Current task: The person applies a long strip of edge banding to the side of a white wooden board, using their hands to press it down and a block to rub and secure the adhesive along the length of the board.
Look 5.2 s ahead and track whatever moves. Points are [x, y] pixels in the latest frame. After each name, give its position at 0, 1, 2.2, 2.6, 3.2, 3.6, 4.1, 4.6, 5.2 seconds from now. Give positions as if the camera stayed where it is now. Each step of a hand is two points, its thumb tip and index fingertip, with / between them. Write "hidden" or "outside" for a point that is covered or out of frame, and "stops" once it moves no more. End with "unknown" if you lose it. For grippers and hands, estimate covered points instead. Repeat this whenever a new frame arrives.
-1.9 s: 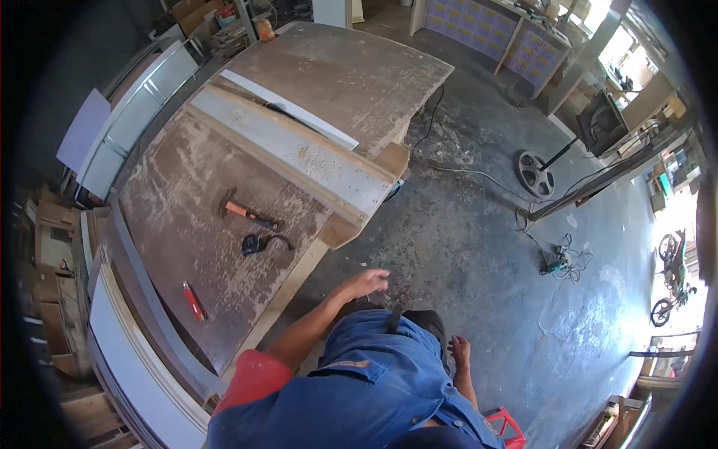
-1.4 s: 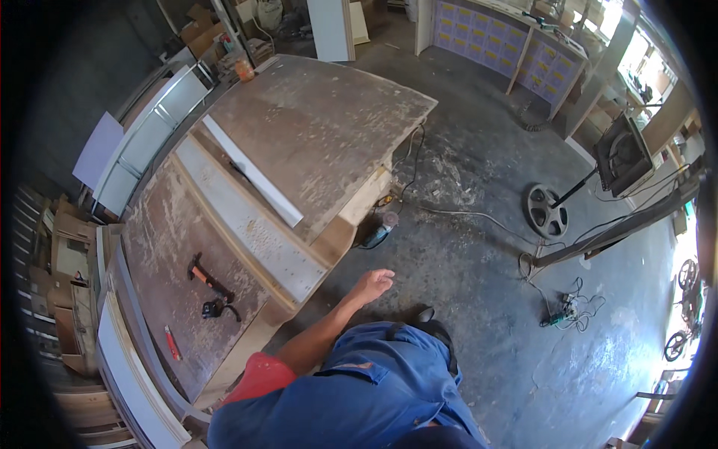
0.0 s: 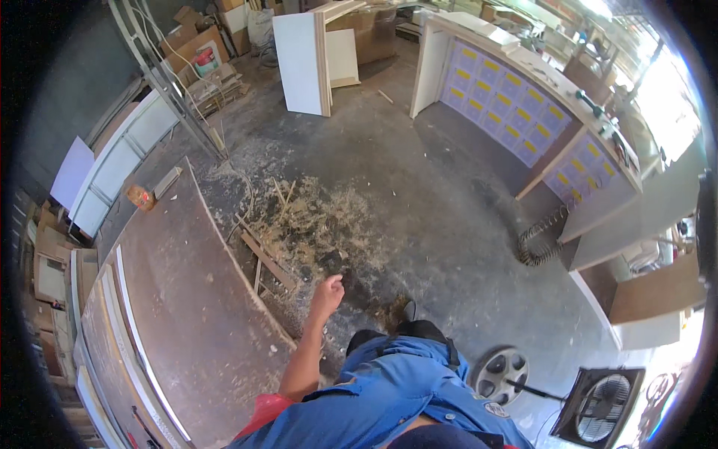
left hand: [342, 288]/[340, 278] [312, 170]/[313, 173] [306, 116]/[304, 121] [400, 117]/[399, 122] [375, 116]/[372, 120] [386, 127]/[384, 133] [355, 104]/[354, 108] [368, 117]/[367, 123] [384, 114]/[384, 119]
right hand: [455, 365]/[455, 365] [430, 183]/[431, 189] [310, 13]/[310, 12] [305, 25]/[302, 24] [307, 21]/[305, 16] [324, 14]/[324, 17] [338, 18]/[335, 12] [369, 56]/[367, 57] [402, 63]/[404, 65]

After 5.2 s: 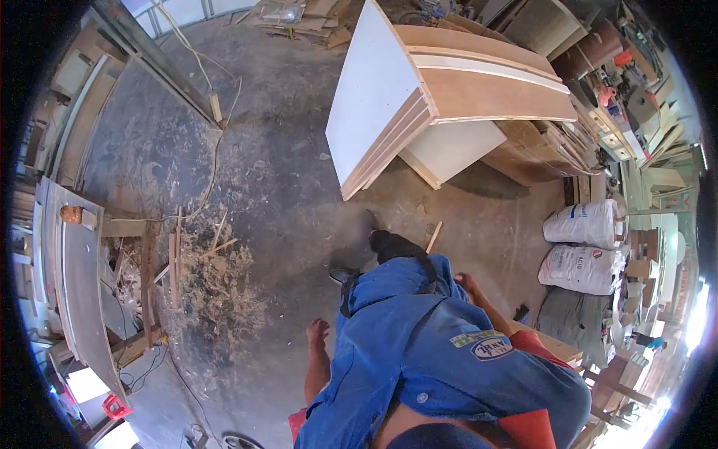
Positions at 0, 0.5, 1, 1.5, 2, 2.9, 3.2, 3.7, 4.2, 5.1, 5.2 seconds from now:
left hand: [320, 318]/[321, 314] [318, 294]/[316, 289] [359, 278]/[358, 276] [367, 307]/[367, 306] [353, 310]/[349, 305] [391, 183]/[382, 174] [405, 143]/[397, 129] [404, 140]/[399, 127] [408, 139]/[403, 129] [423, 249]/[415, 241] [425, 249]/[417, 244]
right hand: [450, 279]/[452, 277] [448, 235]/[446, 235] [462, 205]/[461, 204] [439, 205]/[436, 204] [453, 245]/[451, 245] [461, 260]/[459, 257] [472, 236]/[470, 234] [479, 216]/[479, 218] [470, 215]/[470, 215] [476, 203]/[476, 206] [480, 203]/[480, 206]

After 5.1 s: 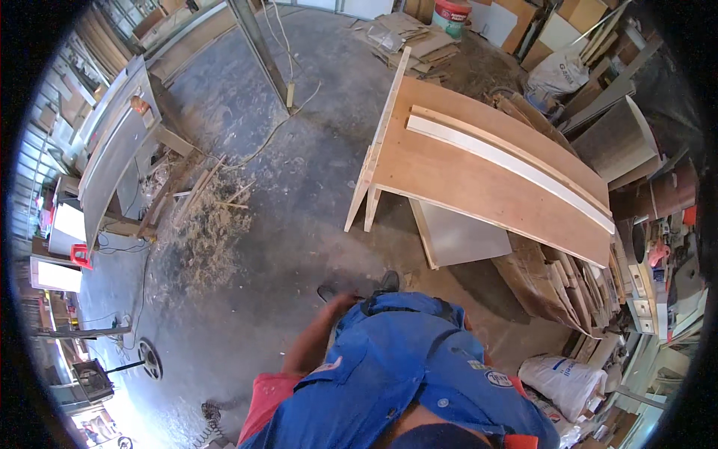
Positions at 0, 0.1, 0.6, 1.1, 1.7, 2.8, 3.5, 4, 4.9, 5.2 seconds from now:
left hand: [365, 302]/[365, 292] [369, 304]/[369, 297] [349, 299]/[349, 298] [327, 324]/[326, 321] [331, 313]/[328, 310] [285, 372]/[286, 371] [203, 357]/[205, 357] [143, 341]/[144, 341] [98, 277]/[99, 278] [92, 260]/[94, 261]
right hand: [451, 298]/[450, 301] [455, 300]/[454, 304] [482, 284]/[485, 284] [434, 293]/[435, 293] [428, 283]/[428, 285] [249, 253]/[253, 250] [155, 277]/[159, 275] [165, 268]/[170, 267] [127, 232]/[129, 232] [121, 224]/[123, 223]

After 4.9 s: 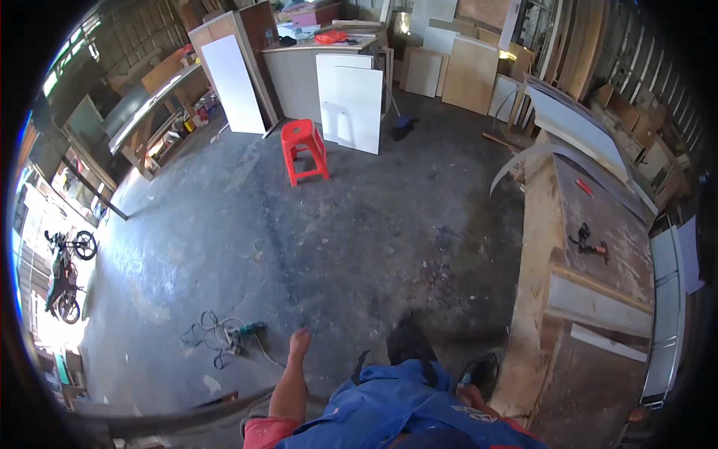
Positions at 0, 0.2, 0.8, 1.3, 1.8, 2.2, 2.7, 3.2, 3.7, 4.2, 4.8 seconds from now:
small white panel: [359, 110] [359, 110] [359, 110] [359, 110] [357, 110] [332, 100] [302, 88] [292, 83] [304, 69] stops
large white panel: [329, 90] [329, 90] [329, 90] [329, 90] [329, 90] [329, 90] [329, 90] [329, 90] [329, 90] [329, 90] [342, 97]
left hand: [297, 347]/[294, 342] [312, 289]/[309, 285] [320, 248]/[321, 248] [300, 150]/[299, 153] [313, 171]/[312, 173] [294, 135]/[293, 140] [269, 140]/[269, 144] [264, 145]/[264, 146] [258, 130]/[258, 133] [312, 76]/[313, 76] [318, 70]/[316, 66]
right hand: [443, 396]/[445, 397] [438, 348]/[440, 351] [391, 143]/[392, 144] [376, 91]/[378, 89] [371, 95]/[375, 92] [344, 86]/[346, 86] [311, 79]/[315, 78] [302, 79]/[302, 80] [310, 77]/[310, 75] [375, 73]/[380, 70] [373, 77]/[375, 72]

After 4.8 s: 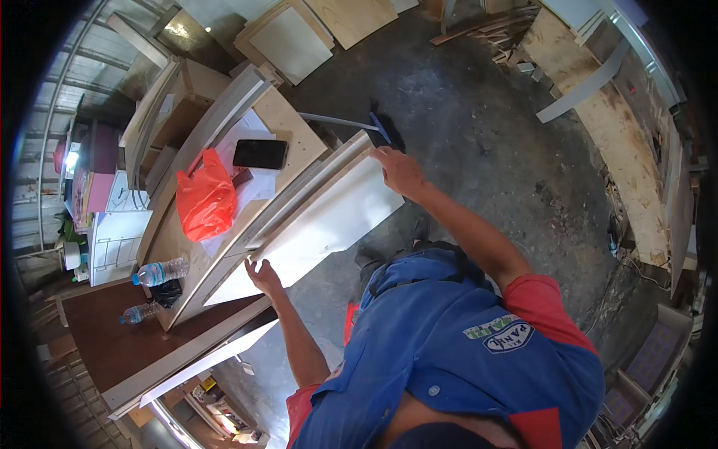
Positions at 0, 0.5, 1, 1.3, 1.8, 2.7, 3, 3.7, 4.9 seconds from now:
large white panel: [331, 219] [374, 220] [384, 227] [440, 214] [594, 262] [675, 283] [688, 277] [698, 263] [665, 265]
left hand: [266, 258]/[248, 255] [347, 247]/[337, 221] [355, 238]/[346, 233] [423, 216]/[411, 205] [608, 262]/[609, 250] unknown
right hand: [389, 167]/[377, 152] [445, 237]/[443, 223] [452, 341]/[451, 341] [476, 340]/[474, 339] [567, 302]/[567, 299] [653, 316]/[651, 318] [666, 310]/[664, 310] [682, 297]/[680, 294] [670, 281]/[670, 284]

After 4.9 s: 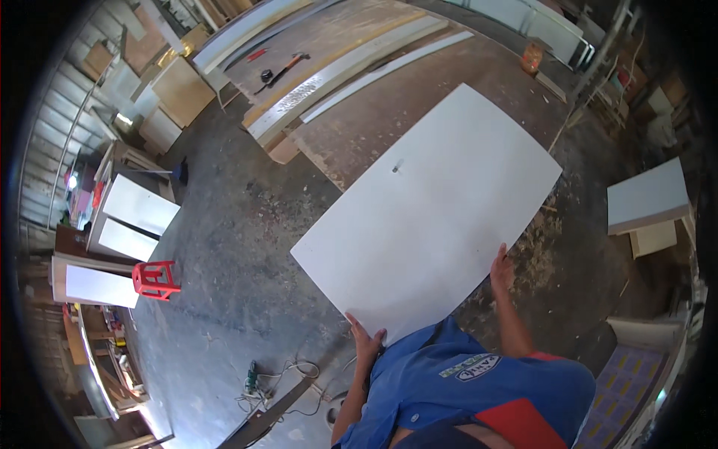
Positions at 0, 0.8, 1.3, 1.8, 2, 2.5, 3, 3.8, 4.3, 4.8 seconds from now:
large white panel: [426, 213] [439, 186] stops
large white panel: [140, 204] [140, 204] [140, 204] [140, 204] [140, 204] [140, 204] [140, 204] [140, 204] [148, 213] [151, 216]
left hand: [383, 331]/[344, 315] [299, 378]/[272, 358] unknown

